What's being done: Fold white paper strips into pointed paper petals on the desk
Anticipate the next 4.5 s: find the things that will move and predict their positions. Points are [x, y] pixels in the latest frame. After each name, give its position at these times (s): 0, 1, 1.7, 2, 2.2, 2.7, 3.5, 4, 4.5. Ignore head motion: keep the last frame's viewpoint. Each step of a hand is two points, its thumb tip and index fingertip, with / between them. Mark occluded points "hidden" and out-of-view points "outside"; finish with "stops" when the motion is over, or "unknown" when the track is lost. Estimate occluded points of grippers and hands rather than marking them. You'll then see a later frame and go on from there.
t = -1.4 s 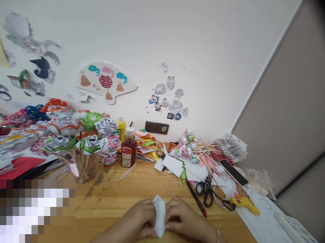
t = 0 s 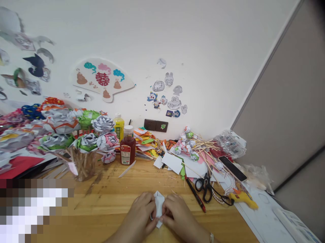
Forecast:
white folded paper petal: [159, 208] [159, 207] [160, 208] [161, 210] [161, 210] [159, 204] [158, 195] stops
right hand: [161, 220]/[163, 215] [163, 216]/[163, 217] [167, 234]/[165, 237] [172, 221]/[169, 227] [170, 226]/[167, 234] unknown

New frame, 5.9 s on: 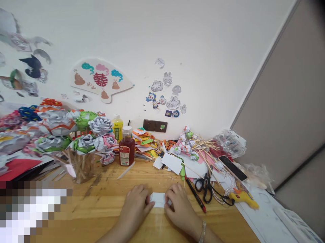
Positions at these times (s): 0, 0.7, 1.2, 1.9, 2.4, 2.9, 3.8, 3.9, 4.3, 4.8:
left hand: [150, 202]/[149, 204] [149, 202]/[149, 203] [155, 217]/[163, 208] [161, 233]/[168, 219] [157, 226]/[166, 211] [145, 216]/[164, 205] [146, 206]/[148, 210] [147, 207]/[148, 212] [145, 208]/[149, 212] [147, 205]/[150, 210]
right hand: [169, 205]/[164, 204] [171, 208]/[163, 212] [175, 210]/[163, 210] [174, 208]/[160, 196] [168, 210]/[160, 204] [173, 204]/[166, 197] [166, 204]/[168, 207] [166, 205]/[167, 208] [167, 208]/[167, 209] [169, 207]/[168, 208]

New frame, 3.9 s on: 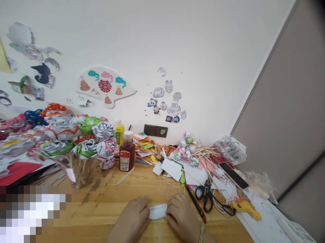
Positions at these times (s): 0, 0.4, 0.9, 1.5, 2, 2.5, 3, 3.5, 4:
left hand: [146, 214]/[147, 220] [144, 216]/[148, 220] [146, 213]/[149, 218] [145, 213]/[147, 216] [144, 213]/[145, 217] [153, 215]/[155, 215] [147, 211]/[149, 217] [147, 211]/[150, 212] [155, 216]/[156, 221]
right hand: [165, 213]/[167, 217] [166, 216]/[167, 217] [168, 215]/[167, 216] [160, 216]/[160, 217] [170, 215]/[168, 222] [165, 218]/[160, 216] [163, 210]/[162, 213] [164, 213]/[164, 210] [159, 216]/[157, 220]

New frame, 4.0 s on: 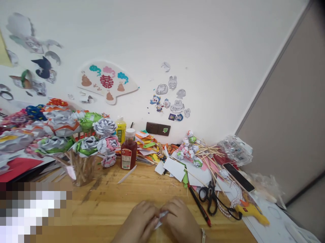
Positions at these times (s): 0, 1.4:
left hand: [157, 218]/[159, 223] [163, 218]/[162, 209]
right hand: [161, 217]/[160, 221] [167, 222]/[167, 216]

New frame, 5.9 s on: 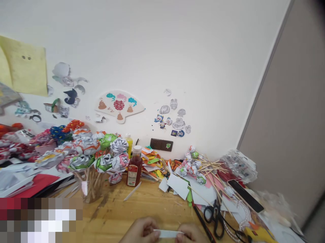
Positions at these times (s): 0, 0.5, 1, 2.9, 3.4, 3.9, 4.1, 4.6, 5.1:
white folded paper petal: [168, 234] [136, 189] [132, 192] stops
white rectangular paper strip: [178, 186] [178, 186] [178, 186] [155, 239] [162, 238] [161, 234] [160, 233] [163, 227] [165, 227]
left hand: [162, 230]/[158, 235] [129, 194]/[130, 196] [127, 207]/[131, 199] unknown

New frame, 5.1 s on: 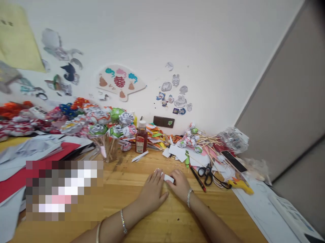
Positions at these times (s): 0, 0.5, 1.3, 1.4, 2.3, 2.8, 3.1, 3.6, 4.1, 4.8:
left hand: [166, 193]/[165, 175] [168, 197]/[163, 183] [163, 199]/[164, 189] [164, 199]/[165, 188] [165, 199]/[164, 188] [163, 201]/[164, 187] [166, 201]/[164, 186] [168, 203]/[163, 186] [168, 202]/[163, 186] [163, 202]/[163, 186]
right hand: [168, 180]/[168, 180] [172, 185]/[170, 185] [170, 184]/[168, 185] [170, 183]/[168, 185] [170, 183]/[168, 185] [170, 183]/[168, 185] [170, 183]/[168, 185] [170, 183]/[168, 185] [170, 182]/[167, 184] [174, 185]/[173, 180]

